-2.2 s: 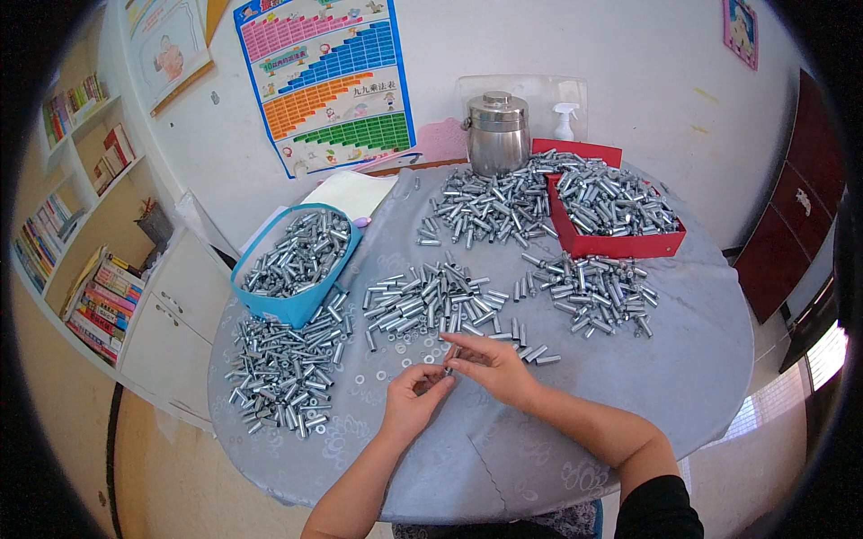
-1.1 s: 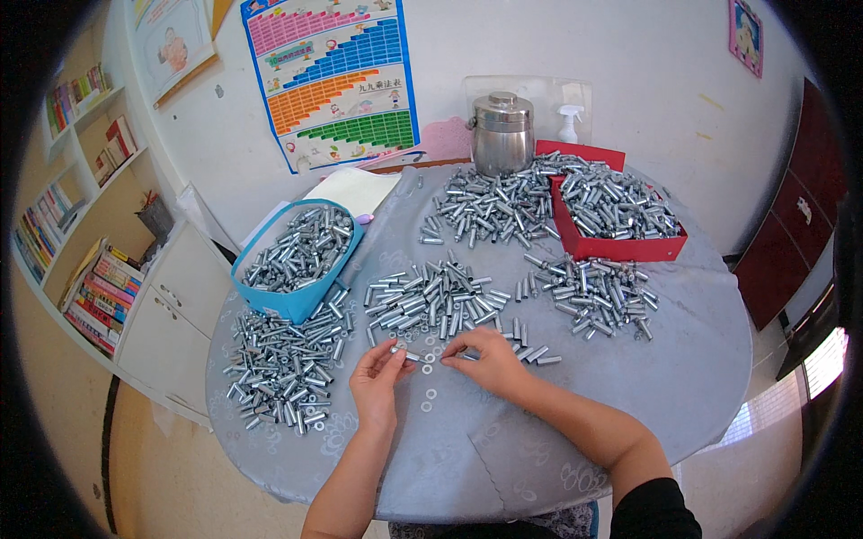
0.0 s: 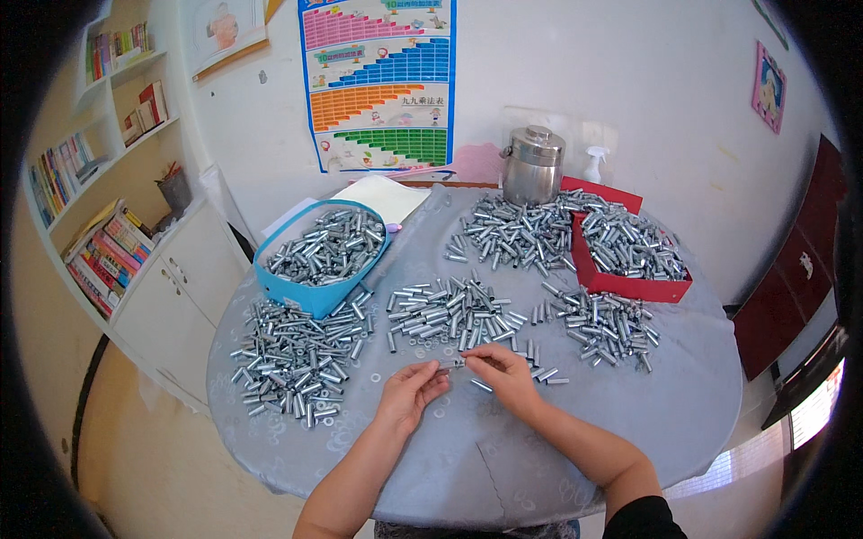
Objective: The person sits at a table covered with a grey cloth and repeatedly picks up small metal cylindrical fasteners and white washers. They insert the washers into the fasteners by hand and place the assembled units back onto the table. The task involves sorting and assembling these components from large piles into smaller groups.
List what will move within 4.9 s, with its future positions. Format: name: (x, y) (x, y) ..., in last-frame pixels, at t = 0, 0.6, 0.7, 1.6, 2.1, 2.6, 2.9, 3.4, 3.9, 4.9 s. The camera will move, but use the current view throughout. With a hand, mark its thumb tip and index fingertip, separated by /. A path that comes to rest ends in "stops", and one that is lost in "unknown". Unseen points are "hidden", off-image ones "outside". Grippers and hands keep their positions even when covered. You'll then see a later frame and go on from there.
steel anchor bolt: (446, 367) (400, 345) (400, 346) (431, 354) (428, 351) (426, 351) (426, 351) (429, 352) (429, 357) (435, 358)
small steel nut: hidden hidden hidden hidden hidden hidden (447, 368) (445, 345) (444, 355) (450, 354)
left hand: (433, 364)/(436, 365) (391, 343)/(395, 345) (392, 345)/(396, 346) (414, 356)/(418, 359) (408, 352)/(413, 356) (408, 353)/(412, 356) (408, 353)/(412, 356) (412, 354)/(414, 357) (412, 354)/(414, 358) (416, 355)/(419, 362)
right hand: (469, 365)/(465, 357) (448, 366)/(449, 356) (448, 366)/(449, 358) (451, 344)/(444, 344) (456, 350)/(455, 341) (453, 362)/(455, 355) (452, 375)/(453, 363) (452, 352)/(447, 338) (448, 361)/(447, 349) (455, 339)/(453, 357)

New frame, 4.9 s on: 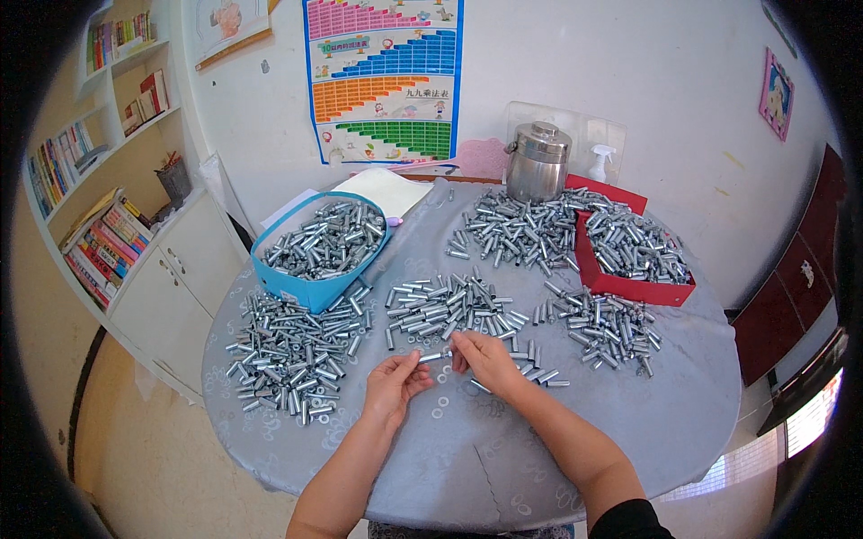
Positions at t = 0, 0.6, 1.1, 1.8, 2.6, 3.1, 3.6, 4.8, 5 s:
steel anchor bolt: (433, 357) (424, 352) (432, 354) (557, 289) stops
steel anchor bolt: hidden hidden hidden hidden hidden hidden (467, 323) (437, 354) (438, 362)
steel tube sleeve: hidden hidden hidden hidden hidden hidden (499, 319) (456, 343) (451, 352)
left hand: (413, 353)/(416, 361) (405, 350)/(410, 356) (412, 353)/(415, 357) (408, 353)/(417, 352) (411, 356)/(418, 354) (428, 363)/(430, 359) (469, 331)/(465, 326) (430, 350)/(437, 356) (433, 351)/(438, 356)
right hand: (454, 338)/(451, 356) (456, 336)/(443, 350) (451, 344)/(442, 332) (571, 295)/(568, 288) (530, 316)/(526, 309) (494, 333)/(492, 321) (499, 327)/(495, 318) (461, 350)/(452, 324) (456, 359)/(445, 333)

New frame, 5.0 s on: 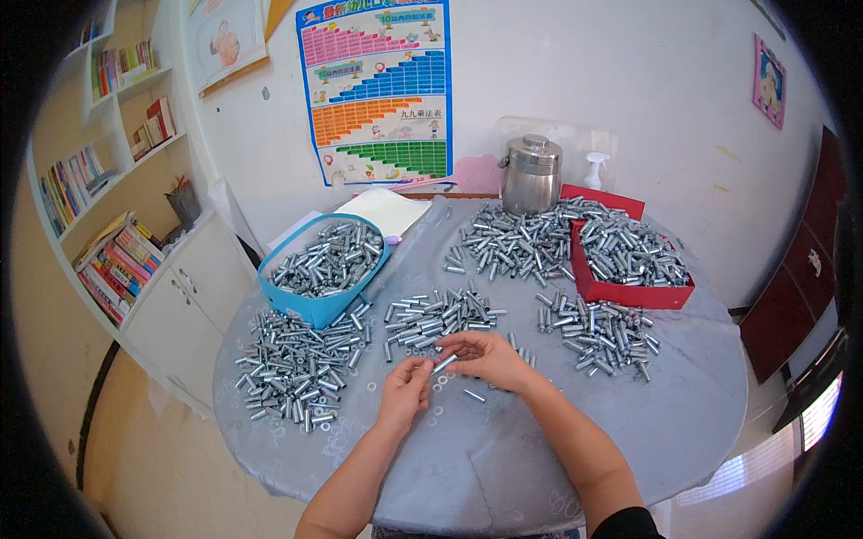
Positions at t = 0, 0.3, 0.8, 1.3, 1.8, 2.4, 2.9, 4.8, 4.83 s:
steel anchor bolt: (433, 372) (431, 374) (408, 366) (413, 371) (418, 377) (421, 380) (424, 375) (424, 354) (424, 352)
steel tube sleeve: (445, 362) (440, 366) (432, 370) (424, 375) (416, 379) (420, 380) (423, 376) (420, 356) (420, 355)
small flat washer: hidden (437, 383) (437, 383) (436, 388) (437, 391) (429, 377) (427, 369) hidden hidden
left hand: (428, 362)/(433, 366) (427, 363)/(433, 369) (406, 358)/(407, 363) (414, 366)/(406, 374) (418, 370)/(413, 376) (418, 361)/(419, 375) (419, 362)/(423, 370) (407, 354)/(414, 363) (406, 354)/(414, 363)
right hand: (450, 369)/(439, 345) (444, 375)/(434, 350) (444, 377)/(439, 359) (445, 393)/(442, 385) (443, 392)/(442, 383) (437, 375)/(436, 369) (437, 371)/(435, 364) (437, 345)/(429, 342) (437, 344)/(428, 342)

